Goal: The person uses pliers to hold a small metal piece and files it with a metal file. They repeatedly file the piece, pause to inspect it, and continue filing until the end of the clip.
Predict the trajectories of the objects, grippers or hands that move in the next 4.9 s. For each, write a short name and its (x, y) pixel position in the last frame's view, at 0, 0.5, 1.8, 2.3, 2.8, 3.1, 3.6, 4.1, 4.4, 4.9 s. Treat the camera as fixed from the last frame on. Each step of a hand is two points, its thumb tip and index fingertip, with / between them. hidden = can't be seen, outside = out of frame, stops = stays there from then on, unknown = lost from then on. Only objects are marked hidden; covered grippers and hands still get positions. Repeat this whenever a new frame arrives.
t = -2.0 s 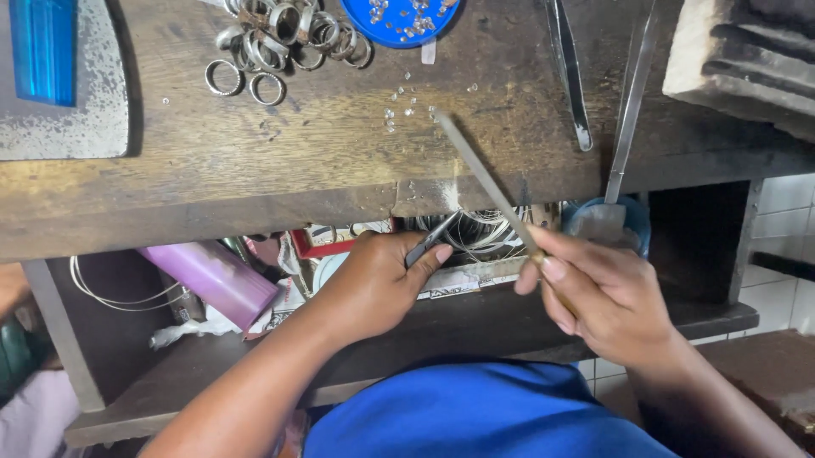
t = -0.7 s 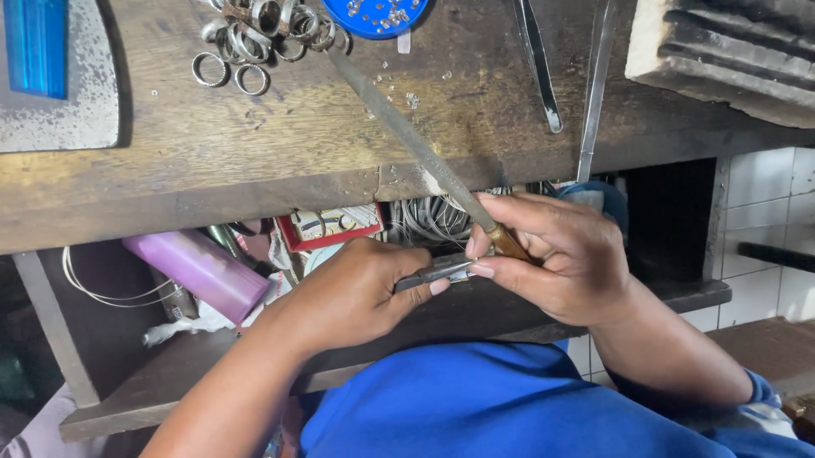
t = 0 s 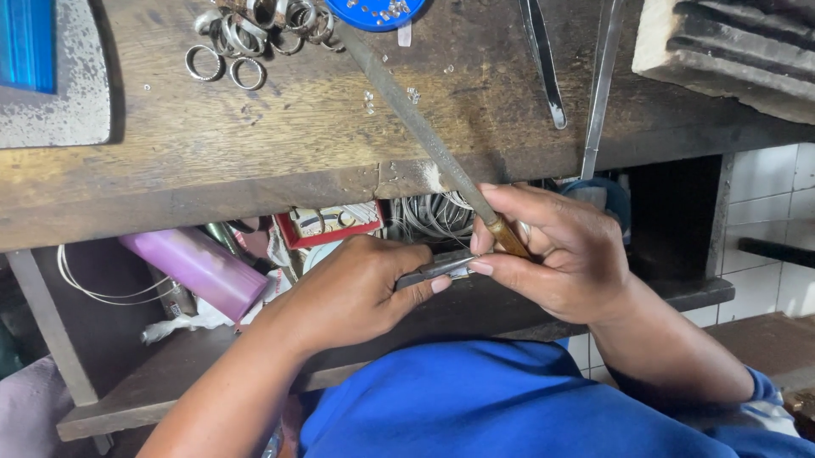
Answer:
metal file with wooden handle: (472, 193) (476, 192) (489, 182) (485, 174) (518, 263) (481, 231) (494, 183) (597, 66) (569, 84) (569, 84)
needle-nose pliers: (416, 276) (417, 275) (418, 273) (415, 265) (403, 236) (405, 235) (402, 238) (401, 261) (410, 276) (411, 270)
tiny metal piece: (474, 258) (474, 255) (478, 250) (474, 235) (443, 195) (445, 194) (443, 197) (446, 227) (460, 246) hidden
left hand: (446, 285)/(413, 289) (446, 281)/(413, 286) (447, 280)/(417, 284) (440, 269)/(411, 279) (429, 232)/(400, 262) (431, 230)/(410, 261) (430, 235)/(399, 263) (434, 254)/(398, 281) (440, 278)/(435, 285) (424, 275)/(413, 285)
right hand: (472, 261)/(488, 186) (472, 259)/(490, 188) (479, 256)/(504, 182) (478, 241)/(498, 171) (551, 292)/(525, 253) (512, 264)/(487, 226) (527, 225)/(508, 177) (626, 136)/(615, 72) (547, 228)/(525, 181) (484, 258)/(470, 267)

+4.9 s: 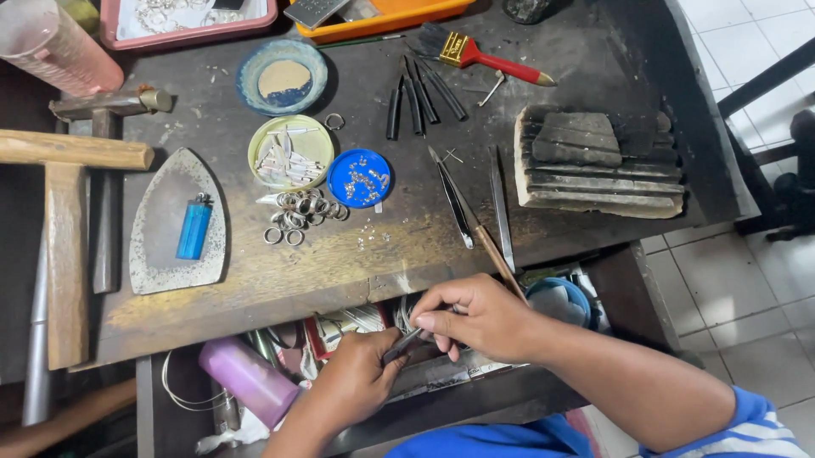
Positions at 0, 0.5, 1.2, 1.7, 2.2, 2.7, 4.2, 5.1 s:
needle-nose pliers: (392, 352) (395, 352) (298, 252) (289, 254) (282, 252) (280, 249) stops
left hand: (402, 356)/(395, 364) (408, 354)/(398, 355) (330, 243)/(336, 267) (319, 246)/(329, 266) (315, 244)/(322, 269) (310, 240)/(314, 274) stops
right hand: (419, 320)/(415, 331) (430, 291)/(439, 307) (463, 193)/(455, 225) (462, 209)/(443, 208) (408, 214)/(407, 220) (395, 231)/(376, 223) (353, 217)/(365, 228) (407, 223)/(408, 213)

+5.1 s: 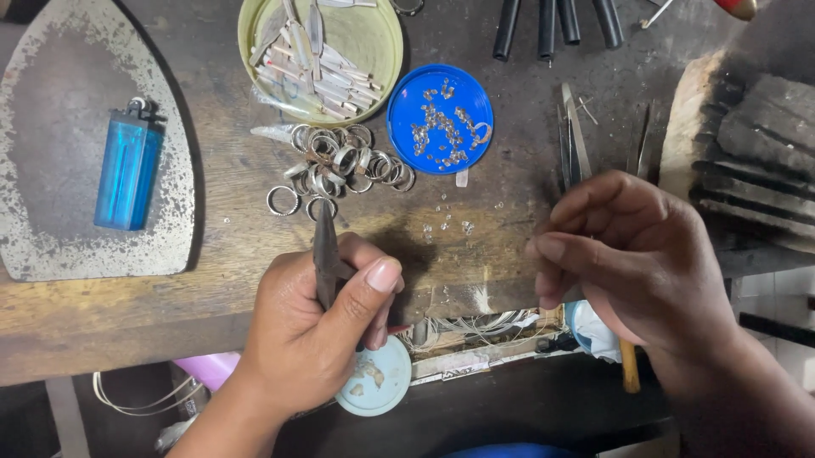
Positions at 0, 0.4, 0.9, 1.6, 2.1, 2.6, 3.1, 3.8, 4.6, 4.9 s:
needle-nose pliers: (326, 267) (325, 269) (322, 272) (319, 272) (312, 266) (311, 265) (308, 262) stops
left hand: (391, 264)/(381, 317) (392, 269)/(393, 303) (390, 268)/(391, 301) (385, 268)/(385, 305) (381, 267)/(382, 301) (378, 265)/(372, 310) (374, 264)/(365, 308) (371, 265)/(367, 307) (370, 263)/(365, 309) (373, 261)/(376, 297)
right hand: (547, 246)/(551, 228) (544, 242)/(551, 212) (534, 239)/(547, 218) (527, 241)/(543, 215) (485, 234)/(486, 193) (474, 232)/(470, 193) (498, 240)/(428, 219) (439, 228)/(438, 220) (468, 219)/(471, 230) (500, 223)/(505, 206)

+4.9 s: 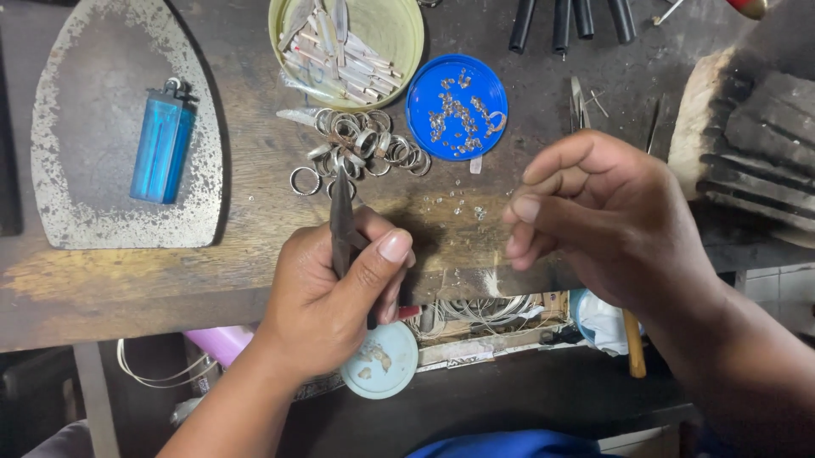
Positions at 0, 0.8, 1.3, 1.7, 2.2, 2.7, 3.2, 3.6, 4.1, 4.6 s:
metal file with wooden handle: (586, 129) (586, 129) (586, 129) (586, 129) (586, 129) (586, 129) (586, 129) (586, 129) (625, 219) (622, 216)
needle-nose pliers: (341, 233) (443, 335) (455, 340) (454, 333) (455, 334) (465, 355) (473, 367) (469, 363) (480, 355) (456, 346)
tiny metal piece: hidden (561, 288) (540, 313) (530, 308) (517, 299) (538, 333) (545, 344) (543, 341) (537, 323) (495, 311)
left hand: (401, 237)/(400, 273) (468, 342)/(457, 335) (455, 350)/(452, 325) (452, 347)/(444, 332) (458, 344)/(447, 331) (471, 365)/(453, 367) (498, 376)/(458, 379) (491, 373)/(455, 375) (508, 359)/(474, 372) (478, 347)/(443, 370)
right hand: (519, 207)/(524, 191) (594, 298)/(594, 271) (572, 332)/(568, 299) (559, 327)/(559, 297) (555, 329)/(553, 295) (546, 361)/(539, 334) (546, 368)/(545, 347) (545, 366)/(543, 348) (633, 263)/(643, 230) (625, 243)/(630, 229)

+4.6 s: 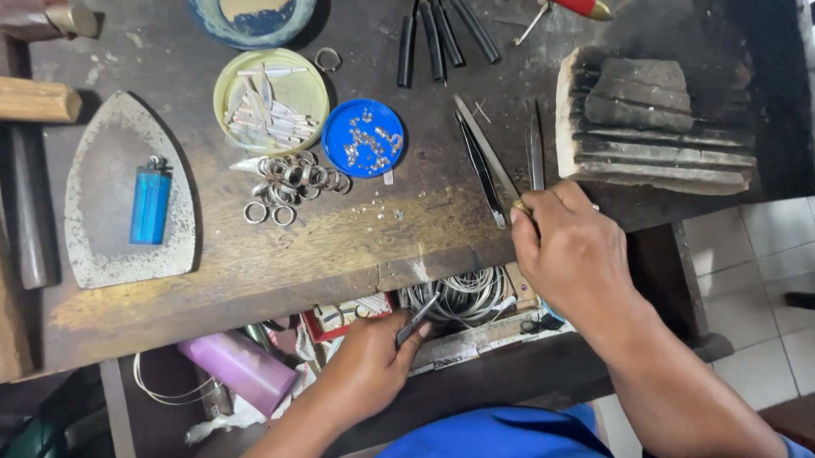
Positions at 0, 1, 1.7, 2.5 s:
metal file with wooden handle: (512, 192) (504, 338) (466, 319) (490, 331)
left hand: (427, 328)/(399, 353) (415, 318)/(400, 331) (408, 321)/(402, 330) (408, 324)/(400, 330)
right hand: (521, 215)/(528, 203) (533, 357)/(505, 325) (490, 337)/(467, 305) (515, 351)/(493, 317)

